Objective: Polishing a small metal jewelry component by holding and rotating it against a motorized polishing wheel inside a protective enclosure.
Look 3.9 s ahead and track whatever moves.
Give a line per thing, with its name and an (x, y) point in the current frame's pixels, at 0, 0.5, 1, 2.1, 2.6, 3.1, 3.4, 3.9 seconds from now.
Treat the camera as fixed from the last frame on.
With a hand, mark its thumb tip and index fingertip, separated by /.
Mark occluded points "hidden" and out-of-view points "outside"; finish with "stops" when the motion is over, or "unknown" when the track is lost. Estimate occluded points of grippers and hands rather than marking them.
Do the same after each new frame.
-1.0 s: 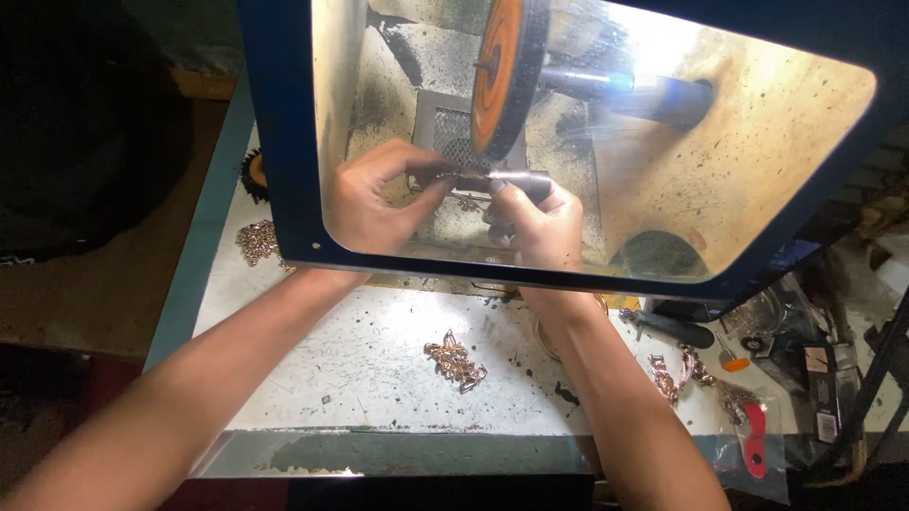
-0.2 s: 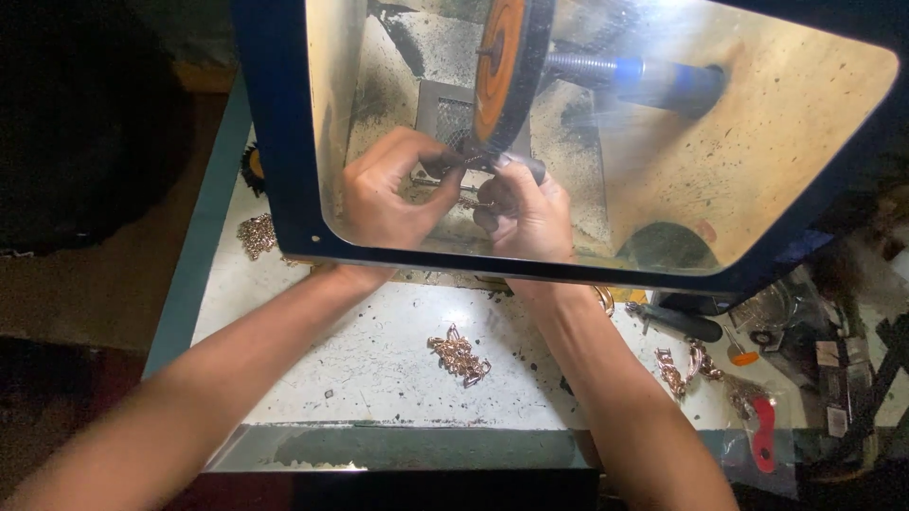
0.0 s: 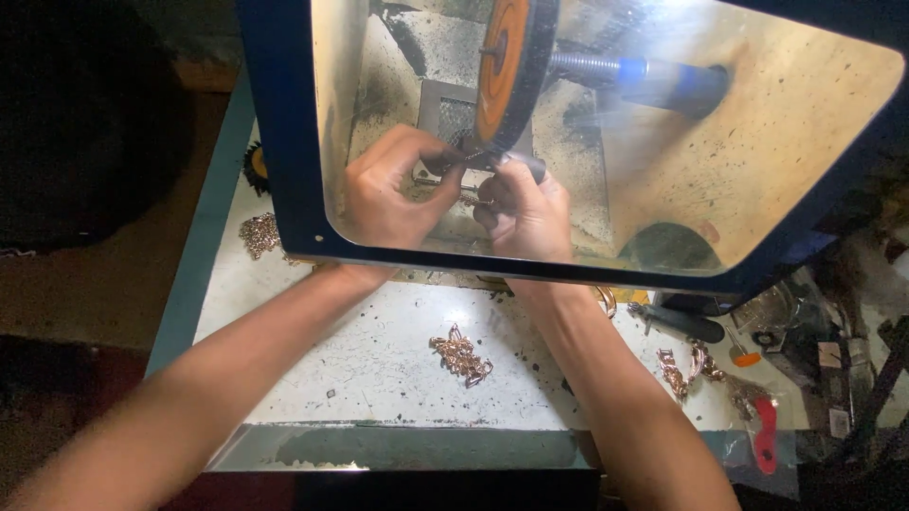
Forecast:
dark metal cylinder mandrel: (504, 165) (509, 171) (514, 178) (491, 180) (504, 165) stops
small gold jewelry chain: (476, 163) (478, 163) (484, 169) (474, 176) (494, 171) stops
left hand: (459, 160)/(458, 155) (454, 168)/(451, 167) (456, 175)/(453, 176) (450, 157)/(456, 152) (481, 175)/(486, 163) (479, 173)/(479, 160) (482, 170)/(482, 158) (498, 176)/(487, 168)
right hand: (490, 156)/(502, 167) (484, 168)/(492, 179) (479, 171)/(486, 162) (481, 184)/(480, 193) (497, 163)/(506, 177) (493, 161)/(500, 174) (486, 170)/(491, 175) (489, 163)/(483, 170)

